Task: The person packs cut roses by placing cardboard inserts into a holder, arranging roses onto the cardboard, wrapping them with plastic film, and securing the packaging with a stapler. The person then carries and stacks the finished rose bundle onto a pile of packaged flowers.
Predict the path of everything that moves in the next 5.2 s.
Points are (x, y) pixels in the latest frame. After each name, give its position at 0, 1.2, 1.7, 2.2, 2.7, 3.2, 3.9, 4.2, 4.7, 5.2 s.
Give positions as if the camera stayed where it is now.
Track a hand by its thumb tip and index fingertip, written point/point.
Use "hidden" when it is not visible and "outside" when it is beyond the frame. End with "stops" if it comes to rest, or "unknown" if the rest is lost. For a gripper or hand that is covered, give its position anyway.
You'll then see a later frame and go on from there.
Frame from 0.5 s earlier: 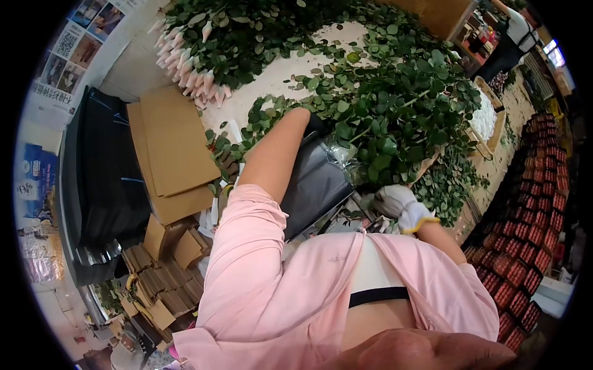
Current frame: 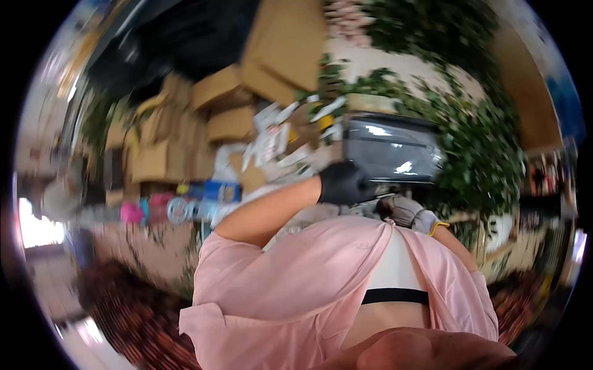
rose bundle wrapped in black cardboard and plastic film: (408, 153) (402, 155) (406, 151) (451, 137) (515, 188) (492, 297) (473, 363) outside outside outside
left hand: (370, 188)/(358, 193) (335, 148)/(343, 131) (354, 125)/(350, 111) (363, 122)/(382, 132) (498, 177)/(505, 158) (476, 345)/(517, 321) (482, 354)/(492, 344) unknown
right hand: (383, 217)/(382, 212) (365, 166)/(368, 181) (373, 180)/(368, 171) (443, 170)/(440, 153) (557, 233)/(554, 223) (504, 295)/(508, 273) outside unknown

